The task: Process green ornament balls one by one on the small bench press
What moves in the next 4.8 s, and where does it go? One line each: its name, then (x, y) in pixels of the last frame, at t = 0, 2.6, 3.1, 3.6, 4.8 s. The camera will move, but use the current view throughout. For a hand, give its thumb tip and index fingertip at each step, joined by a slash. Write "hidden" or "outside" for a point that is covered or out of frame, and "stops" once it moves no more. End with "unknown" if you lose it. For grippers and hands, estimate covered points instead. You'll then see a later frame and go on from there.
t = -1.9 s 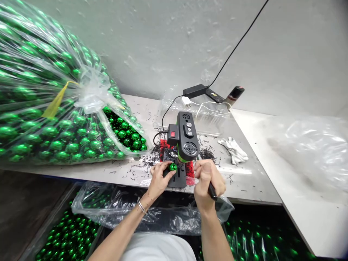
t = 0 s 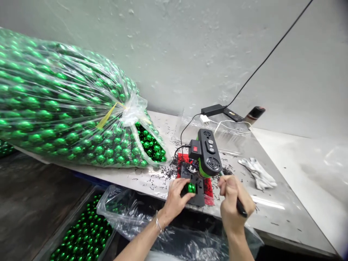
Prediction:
black press lever handle: (235, 199) (229, 197) (229, 197) (229, 198) (228, 202)
shiny green ornament ball: hidden (159, 149) (177, 175) (188, 180) (193, 184)
left hand: (195, 196)/(192, 182) (162, 152)/(162, 146) (176, 171)/(178, 172) (190, 183)/(188, 176) (194, 188)/(193, 179)

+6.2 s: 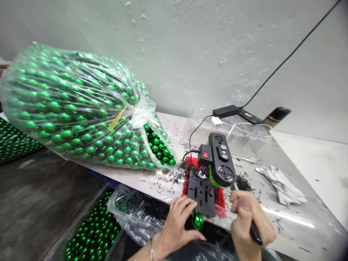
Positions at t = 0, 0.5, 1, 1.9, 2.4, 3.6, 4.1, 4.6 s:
black press lever handle: (247, 220) (243, 220) (249, 215) (228, 226) (228, 225) (242, 224) (242, 222) (237, 227)
shiny green ornament ball: hidden hidden (190, 181) (202, 190) (203, 192) hidden hidden hidden
shiny green ornament ball: hidden hidden hidden hidden hidden (180, 168) (204, 186) (206, 189)
left hand: (205, 232)/(197, 202) (169, 152)/(170, 150) (193, 181)/(190, 178) (203, 194)/(202, 185) (204, 196)/(202, 184) (177, 167)/(177, 165) (201, 190)/(199, 181) (204, 194)/(203, 185)
right hand: (239, 199)/(235, 214) (236, 201)/(231, 216) (245, 193)/(236, 208) (228, 213)/(218, 215) (228, 212)/(218, 215) (236, 202)/(229, 215) (237, 201)/(231, 214) (234, 206)/(225, 214)

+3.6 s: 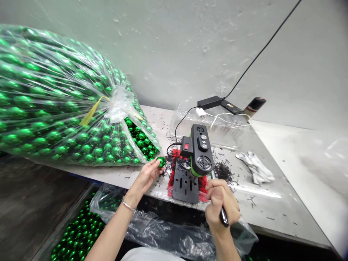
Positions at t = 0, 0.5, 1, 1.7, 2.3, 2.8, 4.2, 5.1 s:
black press lever handle: (220, 207) (222, 206) (218, 209) (211, 210) (222, 205) (222, 205) (209, 209) (219, 207)
shiny green ornament ball: (161, 162) (186, 177) (189, 180) (188, 180) (164, 232) hidden hidden hidden
shiny green ornament ball: hidden hidden hidden hidden hidden (162, 158) (188, 180) hidden
left hand: (161, 160)/(162, 159) (186, 180)/(185, 172) (189, 184)/(188, 175) (191, 185)/(189, 175) (158, 154)/(160, 151) (165, 158)/(164, 152) (190, 185)/(188, 175) (155, 159)/(157, 160)
right hand: (214, 189)/(207, 202) (215, 188)/(209, 201) (212, 193)/(204, 201) (209, 197)/(201, 203) (214, 187)/(209, 202) (216, 188)/(210, 202) (205, 199)/(196, 201) (214, 189)/(207, 202)

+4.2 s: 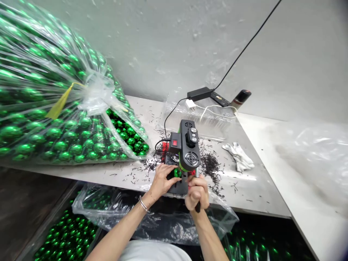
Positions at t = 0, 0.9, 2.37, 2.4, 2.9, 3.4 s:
black press lever handle: (197, 199) (208, 196) (207, 198) (208, 198) (201, 201) (195, 199)
left hand: (180, 178)/(178, 168) (143, 154)/(146, 154) (175, 175)/(174, 165) (175, 175)/(174, 166) (179, 177)/(177, 168) (180, 178)/(178, 169)
right hand: (194, 191)/(185, 192) (202, 182)/(196, 195) (203, 183)/(195, 193) (202, 183)/(195, 193) (197, 189)/(190, 193) (189, 191)/(184, 193)

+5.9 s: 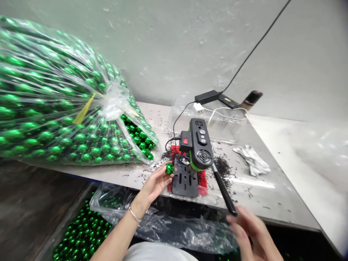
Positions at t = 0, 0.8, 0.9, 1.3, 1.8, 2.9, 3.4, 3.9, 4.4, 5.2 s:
black press lever handle: (225, 192) (222, 200) (218, 202) (209, 204) (220, 202) (223, 199) (225, 194) (223, 197) (222, 199) (210, 204)
shiny green ornament ball: (170, 169) (187, 176) (187, 176) (188, 176) (188, 175) hidden hidden hidden hidden hidden
shiny green ornament ball: hidden hidden hidden hidden hidden (162, 154) (178, 170) (186, 174) (187, 175) (187, 177)
left hand: (167, 167)/(172, 165) (189, 179)/(187, 172) (189, 179)/(187, 172) (189, 180)/(187, 172) (189, 181)/(187, 172) (165, 155)/(161, 151) (180, 170)/(179, 164) (187, 177)/(184, 169) (188, 178)/(186, 171) (188, 180)/(186, 173)

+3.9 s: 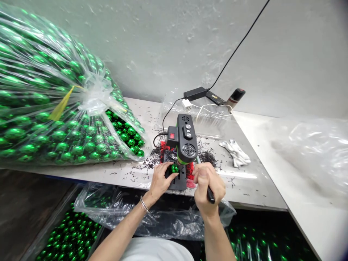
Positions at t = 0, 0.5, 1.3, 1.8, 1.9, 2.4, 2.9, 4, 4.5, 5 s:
black press lever handle: (207, 187) (206, 189) (196, 194) (195, 192) (203, 189) (212, 182) (209, 182) (208, 184) (209, 185) (199, 192)
shiny green ornament ball: (175, 168) (176, 170) (176, 171) (176, 171) (177, 170) (165, 185) hidden hidden hidden hidden
shiny green ornament ball: hidden hidden hidden hidden hidden hidden hidden (162, 164) (173, 168) (176, 170)
left hand: (176, 171)/(173, 164) (177, 172)/(175, 165) (177, 174)/(175, 167) (177, 174)/(175, 167) (176, 175)/(174, 166) (165, 189)/(163, 182) (146, 160)/(152, 158) (161, 162)/(161, 158) (174, 171)/(173, 165) (176, 174)/(176, 166)
right hand: (200, 171)/(195, 185) (200, 174)/(194, 186) (194, 186)/(186, 188) (194, 183)/(187, 188) (199, 176)/(193, 187) (203, 166)/(197, 183) (201, 168)/(196, 183) (201, 170)/(195, 184) (202, 168)/(196, 183) (195, 180)/(189, 188)

